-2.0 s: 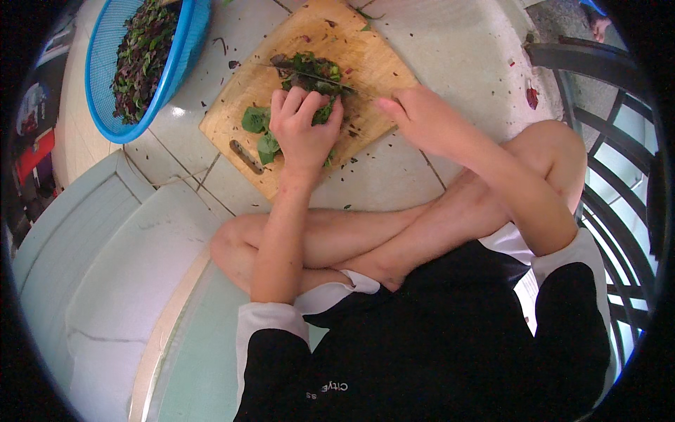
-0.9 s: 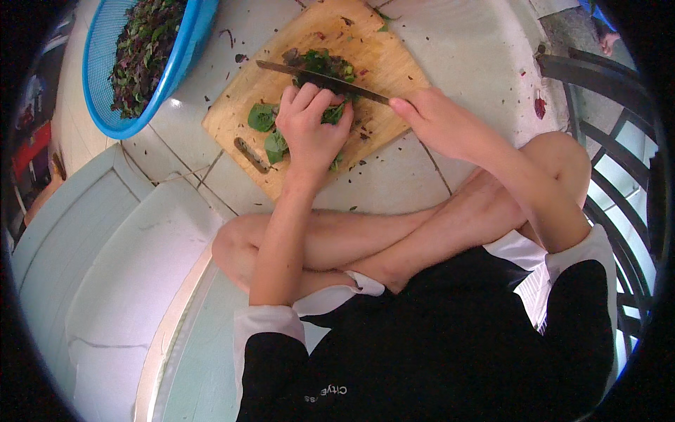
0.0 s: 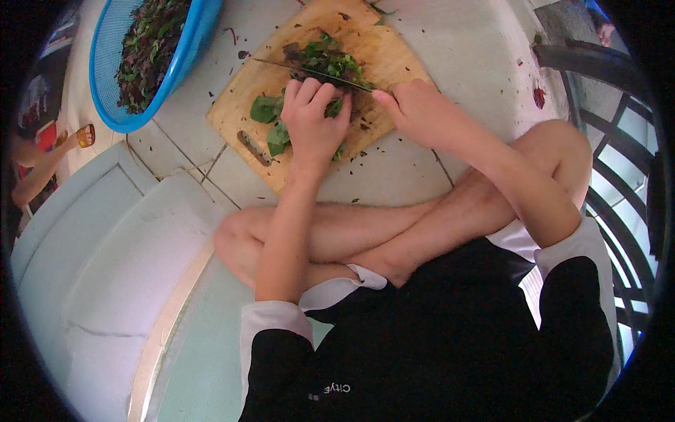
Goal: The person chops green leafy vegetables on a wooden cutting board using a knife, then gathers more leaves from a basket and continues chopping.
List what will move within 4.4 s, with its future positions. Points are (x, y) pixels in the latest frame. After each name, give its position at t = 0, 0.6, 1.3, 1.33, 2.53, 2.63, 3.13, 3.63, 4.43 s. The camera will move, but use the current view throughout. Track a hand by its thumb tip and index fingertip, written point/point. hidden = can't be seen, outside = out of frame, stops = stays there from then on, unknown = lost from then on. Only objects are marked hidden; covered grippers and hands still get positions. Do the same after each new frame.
steel kitchen knife: (337, 80) (342, 86) (342, 87) (340, 85) outside hidden hidden hidden hidden
bunch of green leaves: (308, 100) (307, 98) (303, 94) (302, 93) (305, 90) (309, 84) (287, 94) (302, 80) (311, 92)
left hand: (344, 97)/(337, 96) (339, 98)/(337, 98) (332, 109)/(319, 96) (333, 109)/(321, 96) (332, 103)/(319, 94) (335, 99)/(322, 88) (291, 84)/(274, 76) (315, 89)/(299, 79) (352, 102)/(334, 94)

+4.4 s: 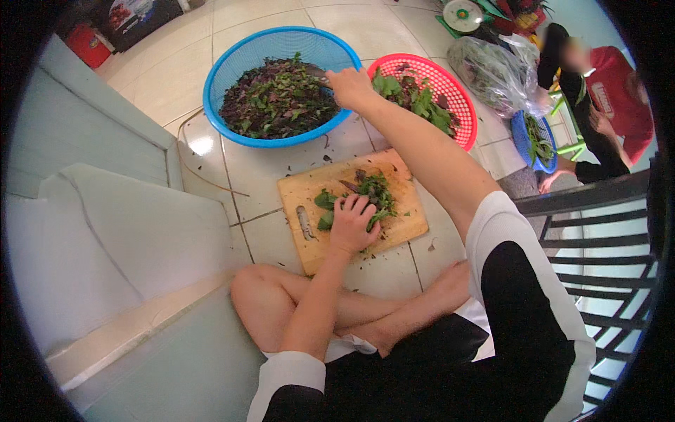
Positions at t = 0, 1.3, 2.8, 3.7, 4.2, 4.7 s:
dark-bladed knife with wooden handle: (320, 80) (405, 199) (394, 208) (377, 194) (380, 199) (380, 207)
right hand: (338, 90)/(334, 80) (410, 229)/(410, 238) (410, 224)/(418, 242) (392, 212)/(401, 233) (397, 218)/(403, 235) (399, 226)/(405, 239)

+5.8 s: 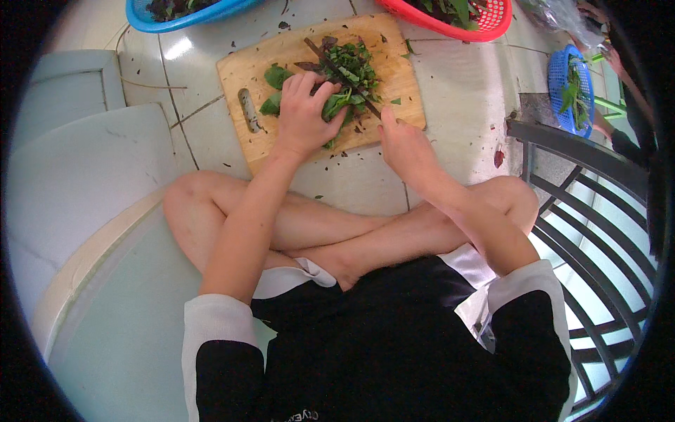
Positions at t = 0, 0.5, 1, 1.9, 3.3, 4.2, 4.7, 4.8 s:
dark-bladed knife with wooden handle: (359, 93) (360, 96) (369, 98) (366, 100) (352, 98) (353, 98) (369, 107) (365, 107)
left hand: (341, 107)/(336, 90) (340, 107)/(336, 89) (339, 106)/(332, 88) (329, 92)/(327, 81) (333, 109)/(328, 98) (338, 105)/(330, 100) (346, 118)/(336, 96) (347, 114)/(337, 93)
right hand: (383, 130)/(387, 119) (382, 128)/(385, 119) (393, 131)/(395, 121) (392, 133)/(396, 125) (385, 135)/(385, 127) (389, 135)/(389, 126) (398, 142)/(403, 136) (396, 144)/(401, 138)

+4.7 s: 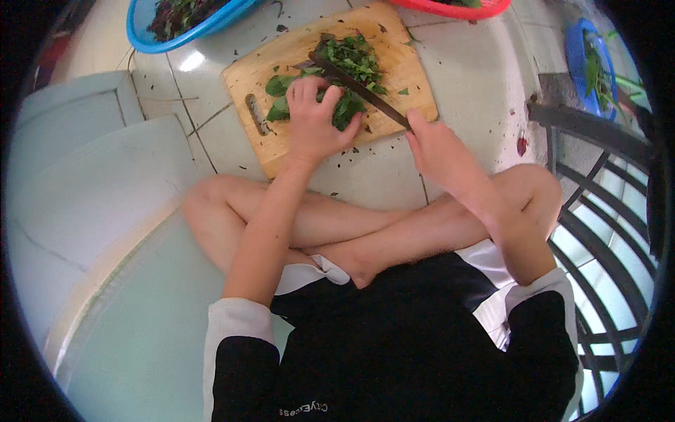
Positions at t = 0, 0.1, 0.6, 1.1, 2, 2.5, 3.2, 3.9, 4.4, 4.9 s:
dark-bladed knife with wooden handle: (377, 101) (373, 101) (381, 94) (368, 94) (353, 91) (354, 93) (370, 95) (379, 78) (376, 93) (372, 95)
right hand: (409, 135)/(415, 128) (408, 137)/(414, 130) (415, 127)/(413, 117) (402, 130)/(403, 116) (382, 121)/(385, 111) (383, 126)/(387, 114) (383, 117)/(388, 107) (405, 119)/(404, 108) (406, 117)/(406, 107) (400, 121)/(401, 110)

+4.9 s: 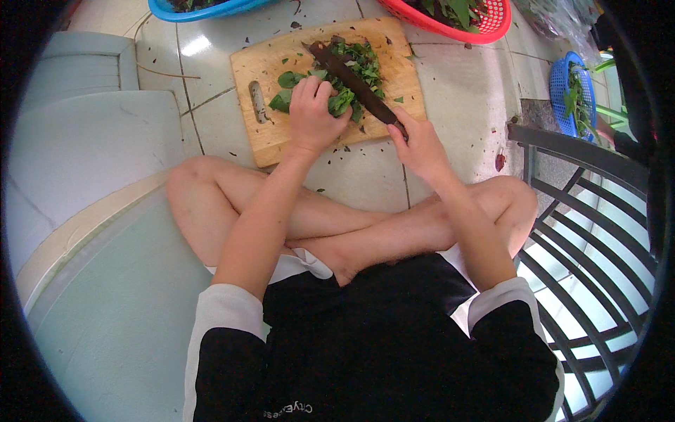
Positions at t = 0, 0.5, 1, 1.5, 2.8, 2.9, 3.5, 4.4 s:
dark-bladed knife with wooden handle: (369, 99) (351, 97) (348, 97) (345, 93) (349, 96) (350, 96) (350, 106) (350, 102)
left hand: (345, 105)/(331, 96) (342, 108)/(330, 97) (340, 111)/(327, 95) (338, 104)/(322, 77) (334, 113)/(327, 100) (334, 113)/(326, 100) (338, 114)/(326, 98) (336, 104)/(322, 89)
right hand: (392, 126)/(394, 117) (380, 129)/(382, 124) (378, 138)/(376, 127) (376, 142)/(372, 125) (382, 139)/(377, 121) (384, 140)/(379, 122) (385, 151)/(381, 134) (382, 151)/(377, 131)

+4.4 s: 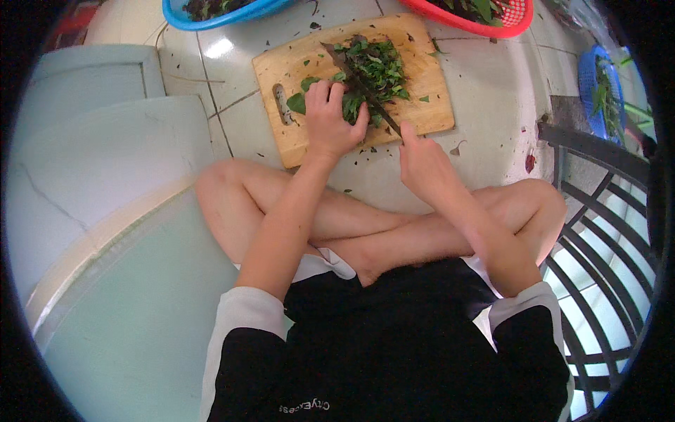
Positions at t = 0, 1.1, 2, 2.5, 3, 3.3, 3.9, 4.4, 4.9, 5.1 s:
dark-bladed knife with wooden handle: (374, 102) (385, 100) (380, 99) (372, 83) (370, 85) (372, 78) (392, 95) (378, 103) (373, 108) (369, 108)
left hand: (361, 105)/(345, 90) (362, 116)/(352, 97) (361, 116)/(355, 94) (365, 114)/(361, 94) (364, 117)/(357, 93) (367, 111)/(361, 93) (365, 118)/(357, 97) (364, 107)/(351, 95) (356, 110)/(348, 107) (354, 111)/(345, 107)
right hand: (408, 152)/(404, 132) (412, 141)/(412, 123) (406, 137)/(407, 122) (400, 125)/(401, 113) (398, 123)/(397, 100) (399, 114)/(401, 102) (418, 136)/(418, 120) (400, 141)/(405, 127) (402, 149)/(404, 136) (403, 153)/(402, 138)

